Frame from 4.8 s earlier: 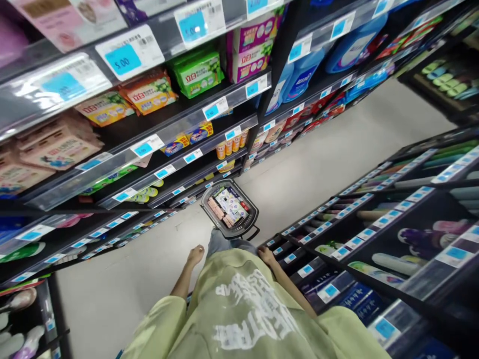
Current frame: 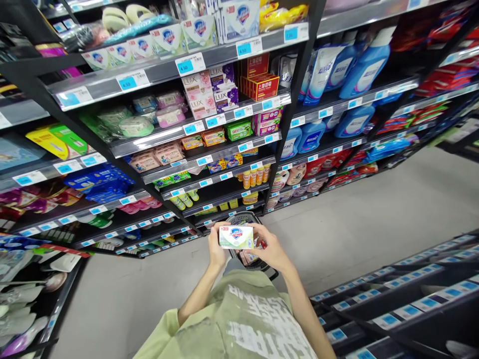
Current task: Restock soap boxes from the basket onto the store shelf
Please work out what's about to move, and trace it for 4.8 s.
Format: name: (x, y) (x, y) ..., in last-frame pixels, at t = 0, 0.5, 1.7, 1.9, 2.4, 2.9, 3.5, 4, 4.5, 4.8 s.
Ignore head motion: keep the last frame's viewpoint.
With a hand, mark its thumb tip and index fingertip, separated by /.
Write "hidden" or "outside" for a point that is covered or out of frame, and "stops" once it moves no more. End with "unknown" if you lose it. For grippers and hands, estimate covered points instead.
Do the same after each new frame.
white and green soap box: (236, 236) (240, 232) (230, 243) (230, 242) (231, 242) (240, 240) (239, 229) (242, 231) stops
left hand: (213, 227)/(229, 226) (240, 235)/(227, 217) (219, 234)/(241, 231) (220, 233)/(241, 230) (220, 234)/(240, 229) (232, 234)/(244, 232) (243, 240)/(222, 217) (239, 240)/(229, 221) (236, 242)/(231, 221) (232, 239)/(230, 220)
right hand: (245, 250)/(247, 226) (248, 244)/(247, 227) (241, 255)/(246, 223) (241, 256)/(245, 224) (242, 255)/(243, 228) (242, 253)/(242, 225) (251, 239)/(249, 218) (251, 242)/(253, 218) (256, 241)/(257, 218) (252, 249)/(253, 226)

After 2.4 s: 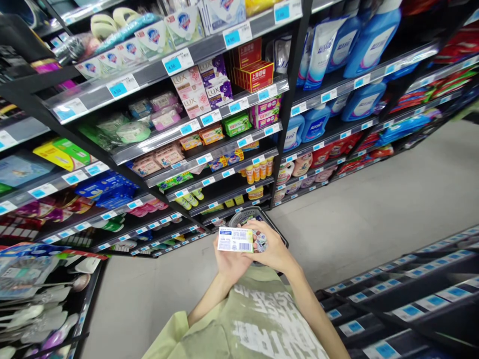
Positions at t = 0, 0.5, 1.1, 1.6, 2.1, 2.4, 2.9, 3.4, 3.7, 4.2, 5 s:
white and green soap box: (235, 239) (245, 237) (243, 227) (246, 228) (249, 227) (248, 227) (248, 231) (247, 231) (245, 230) (251, 223) (232, 238)
left hand: (222, 232)/(243, 227) (235, 232)/(247, 230) (246, 238)/(223, 216) (242, 238)/(230, 220) (237, 241)/(232, 220) (234, 238)/(231, 218) (236, 234)/(231, 228) (235, 235)/(229, 228) (232, 235)/(227, 227) (253, 249)/(232, 218) (215, 235)/(239, 224)
right hand: (246, 253)/(245, 226) (246, 251)/(243, 222) (255, 236)/(251, 215) (254, 239)/(256, 215) (259, 238)/(259, 214) (255, 246)/(256, 223) (261, 232)/(259, 235) (260, 232)/(261, 237) (257, 233)/(252, 229) (261, 225)/(264, 223) (242, 252)/(254, 252)

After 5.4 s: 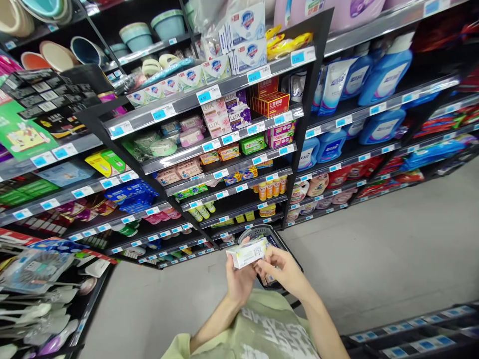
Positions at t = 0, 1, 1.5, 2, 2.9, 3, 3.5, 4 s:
white and green soap box: (248, 253) (248, 247) (258, 242) (265, 247) (258, 239) (259, 243) (263, 245) (267, 246)
left hand: (230, 250)/(247, 237) (261, 262)/(230, 237) (263, 263)/(235, 237) (253, 260)/(246, 245) (242, 245)/(235, 243) (243, 246)/(236, 243) (248, 249)/(240, 237) (250, 250)/(255, 237)
right hand: (258, 261)/(268, 267) (256, 258)/(251, 238) (273, 241)/(267, 238) (277, 236)/(265, 246) (267, 249)/(269, 231) (268, 251)/(268, 238) (273, 252)/(273, 244) (276, 251)/(275, 238)

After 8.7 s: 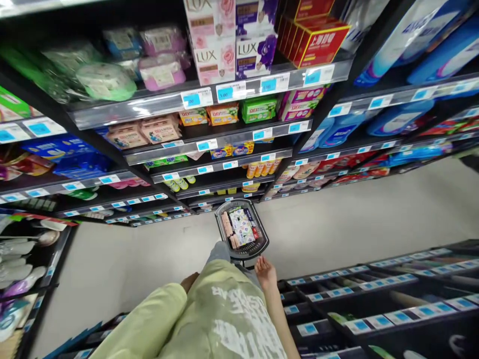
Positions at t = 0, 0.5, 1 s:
right hand: (263, 260)/(266, 258) (257, 254)/(259, 254) (256, 236)/(256, 237)

